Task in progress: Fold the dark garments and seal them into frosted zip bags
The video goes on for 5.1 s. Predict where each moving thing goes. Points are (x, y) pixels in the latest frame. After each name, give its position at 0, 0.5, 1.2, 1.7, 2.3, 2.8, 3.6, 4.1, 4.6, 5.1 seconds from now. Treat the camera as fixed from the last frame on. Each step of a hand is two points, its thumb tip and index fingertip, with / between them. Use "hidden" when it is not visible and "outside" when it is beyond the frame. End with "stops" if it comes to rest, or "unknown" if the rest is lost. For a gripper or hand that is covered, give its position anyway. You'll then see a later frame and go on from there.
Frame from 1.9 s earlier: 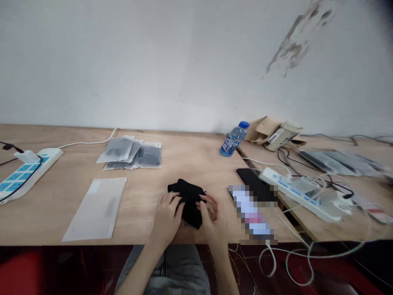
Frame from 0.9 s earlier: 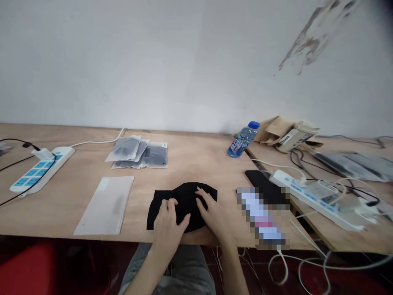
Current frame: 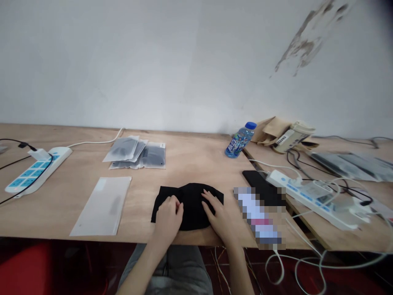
black balaclava: (189, 206) (174, 205) (178, 205) (181, 211) (173, 199) stops
frosted zip bag: (154, 155) (154, 155) (154, 155) (154, 155) (154, 155) (154, 155) (154, 155) (154, 155) (163, 155) (177, 155)
left hand: (180, 202)/(180, 208) (119, 192)/(119, 194) (138, 219)/(143, 211) (130, 173)/(129, 175) (157, 189)/(156, 179) (152, 194)/(152, 181) (116, 196)/(116, 186) (159, 163)/(159, 163) unknown
right hand: (204, 202)/(201, 193) (210, 203)/(206, 197) (217, 216)/(214, 213) (230, 180)/(229, 178) (198, 187)/(195, 180) (199, 197)/(200, 182) (199, 195)/(199, 182) stops

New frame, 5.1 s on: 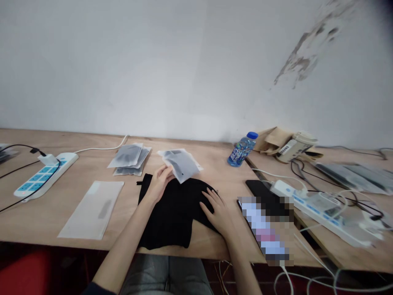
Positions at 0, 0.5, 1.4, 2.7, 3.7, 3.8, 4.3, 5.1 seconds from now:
frosted zip bag: (181, 164) (182, 222) (179, 235) (171, 242) (165, 219) (165, 213) (168, 210) (167, 208)
left hand: (173, 166)/(174, 168) (159, 213)/(165, 210) (163, 203)/(164, 204) (157, 206)/(157, 210) (142, 191)/(144, 193) (142, 189)/(144, 191) (156, 179)/(159, 183) (160, 178)/(162, 182)
right hand: (204, 202)/(202, 192) (210, 194)/(205, 190) (167, 199)/(168, 204) (173, 209)/(175, 216) (195, 199)/(196, 206) (195, 197)/(196, 204) (184, 199)/(183, 189) (172, 206)/(169, 196)

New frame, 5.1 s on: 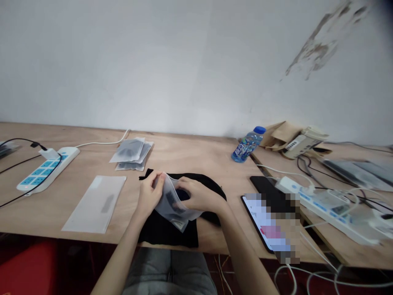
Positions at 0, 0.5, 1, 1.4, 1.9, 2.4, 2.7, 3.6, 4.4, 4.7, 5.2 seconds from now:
navy balaclava: (181, 196) (185, 181) (176, 188) (187, 197) (190, 208) (190, 207) (190, 207) (194, 212) (196, 216) (179, 215) (187, 215)
frosted zip bag: (174, 208) (170, 202) (152, 206) (105, 228) (100, 210) (95, 207) stops
left hand: (164, 174)/(166, 178) (170, 159)/(169, 166) (153, 177)/(150, 185) (125, 181)/(119, 188) (112, 177)/(116, 181) (128, 180)/(133, 178) (193, 226)/(190, 202) (171, 181)/(171, 185) (181, 209)/(180, 213) (137, 206)/(136, 207) (166, 224)/(182, 219)
right hand: (176, 202)/(173, 192) (186, 183)/(181, 181) (187, 188)/(185, 181) (197, 185)/(191, 186) (206, 195)/(205, 191) (202, 210)/(210, 196) (204, 203)/(206, 195) (206, 195)/(202, 191) (212, 206)/(208, 200) (212, 208)/(208, 199) (232, 244)/(217, 225)

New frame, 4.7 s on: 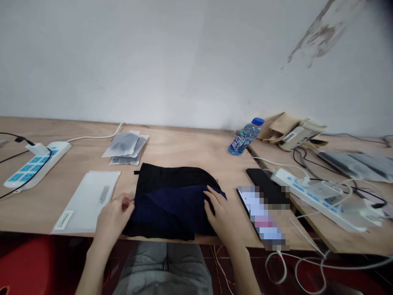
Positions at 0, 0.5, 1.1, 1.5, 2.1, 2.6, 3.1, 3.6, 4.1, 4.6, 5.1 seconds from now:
navy balaclava: (175, 209) (180, 210) (171, 202) (172, 198) (176, 190) (177, 190) (173, 196) (174, 211) (171, 219) (173, 213) (173, 214)
left hand: (131, 201)/(131, 201) (161, 218)/(177, 213) (152, 166)/(150, 164) (156, 169)/(153, 166) (151, 158)/(156, 160) (152, 200)/(155, 195) (135, 198)/(142, 194) (135, 207)/(138, 204) (135, 235)/(141, 226) (164, 191)/(166, 177) (137, 155)/(140, 157)
right hand: (207, 201)/(204, 192) (226, 236)/(213, 217) (224, 226)/(218, 219) (211, 215)/(212, 203) (221, 174)/(214, 169) (212, 167)/(207, 161) (221, 201)/(215, 191) (227, 186)/(223, 182) (226, 204)/(225, 199) (189, 227)/(186, 231) (188, 221)/(187, 230)

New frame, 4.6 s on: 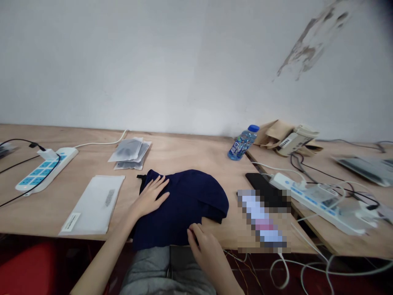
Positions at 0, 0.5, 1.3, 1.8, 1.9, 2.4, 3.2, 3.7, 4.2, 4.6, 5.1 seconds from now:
navy balaclava: hidden hidden hidden hidden hidden hidden (170, 207) (168, 205) (186, 197) (185, 197) (166, 207)
frosted zip bag: (131, 165) (132, 162) (148, 159) (155, 170) (155, 170) (156, 179) (169, 207) (167, 205) (112, 203) (104, 202) (99, 204)
left hand: (167, 194)/(169, 180) (141, 159)/(144, 161) (153, 161)/(152, 164) (165, 182)/(161, 191) (164, 183)/(160, 192) (164, 195)/(161, 205) (150, 198)/(151, 198) (147, 194)/(149, 196) (94, 191)/(95, 191) (90, 190)/(87, 186) (155, 199)/(145, 193)
right hand: (192, 229)/(189, 233) (191, 223)/(190, 232) (188, 216)/(189, 225) (164, 183)/(165, 190) (163, 183)/(166, 191) (175, 164)/(178, 170) (186, 198)/(187, 202) (180, 199)/(190, 203) (195, 200)/(209, 206) (198, 199)/(203, 206) (182, 227)/(168, 221)

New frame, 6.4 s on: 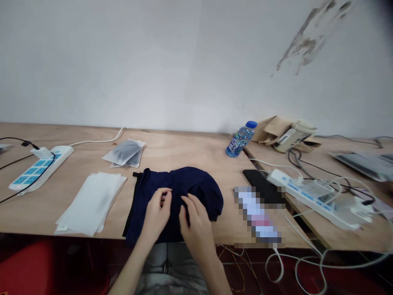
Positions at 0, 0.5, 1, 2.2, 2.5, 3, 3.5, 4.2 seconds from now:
navy balaclava: (174, 205) (174, 210) (178, 215) (184, 200) (184, 206) (185, 199) (173, 213) (173, 206)
left hand: (168, 193)/(171, 190) (159, 205)/(168, 191) (169, 199)/(176, 198) (148, 191)/(147, 193) (140, 198)/(149, 195) (136, 192)/(139, 190) unknown
right hand: (183, 207)/(181, 195) (132, 247)/(126, 230) (211, 226)/(208, 213) (235, 208)/(226, 203) (228, 221)/(218, 205) (243, 206)/(233, 196) (226, 169)/(223, 170) (198, 188)/(198, 178)

